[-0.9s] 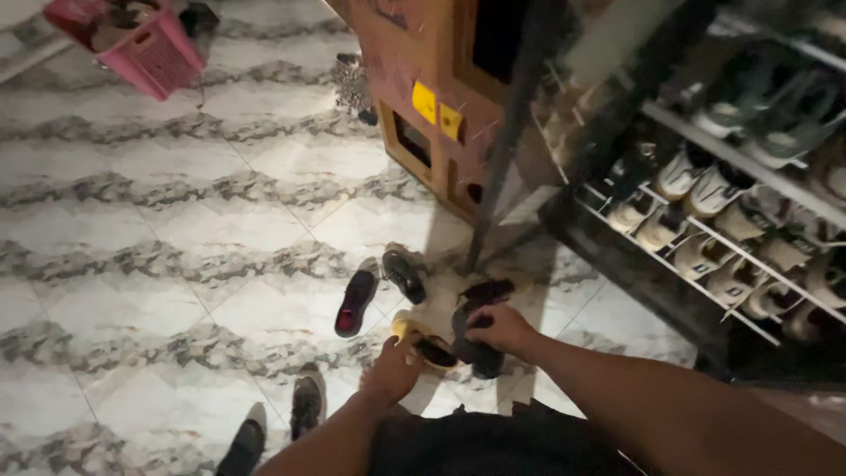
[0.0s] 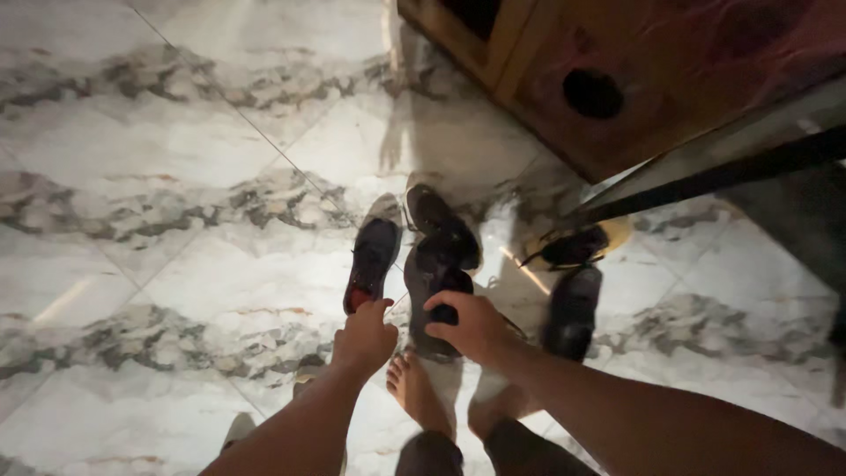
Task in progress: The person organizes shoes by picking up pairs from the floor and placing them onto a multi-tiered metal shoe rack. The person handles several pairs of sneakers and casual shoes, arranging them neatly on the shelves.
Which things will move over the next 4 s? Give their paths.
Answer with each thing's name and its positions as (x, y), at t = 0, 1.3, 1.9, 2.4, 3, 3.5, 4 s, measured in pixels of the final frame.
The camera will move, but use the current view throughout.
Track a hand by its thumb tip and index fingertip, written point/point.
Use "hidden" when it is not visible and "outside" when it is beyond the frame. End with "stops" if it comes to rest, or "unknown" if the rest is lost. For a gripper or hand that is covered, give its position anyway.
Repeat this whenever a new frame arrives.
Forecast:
dark sneaker with red insole: (371, 262) (393, 290) (444, 329) (648, 436) outside outside (842, 342)
dark navy sneaker: (436, 299) (451, 294) (546, 356) outside outside outside outside
left hand: (389, 328)/(389, 302) (407, 337)/(409, 324) (499, 375)/(486, 343) outside/(681, 427) outside (827, 469)/(843, 451) (796, 367)/(806, 364)
right hand: (431, 332)/(432, 312) (451, 337)/(449, 316) (538, 384)/(543, 343) outside/(768, 464) outside outside (834, 405)/outside

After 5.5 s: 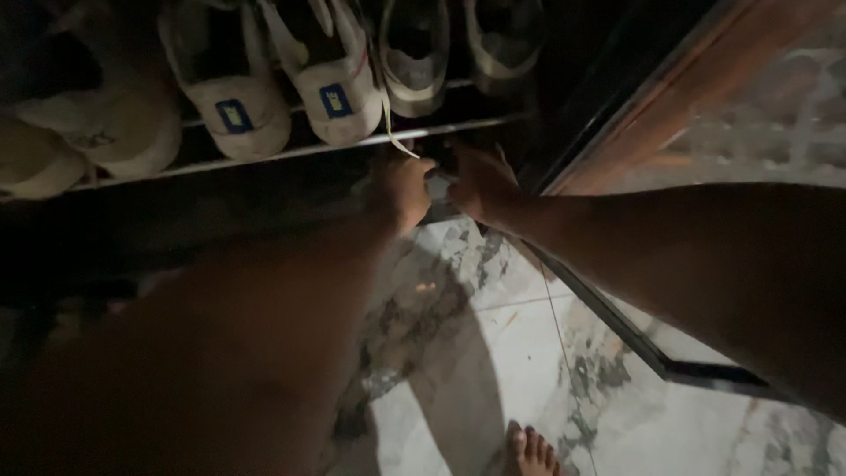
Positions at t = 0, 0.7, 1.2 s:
left hand: (421, 185)/(437, 165) (417, 327)/(405, 254) unknown
right hand: (454, 187)/(451, 150) (470, 297)/(461, 200) outside/(419, 448)

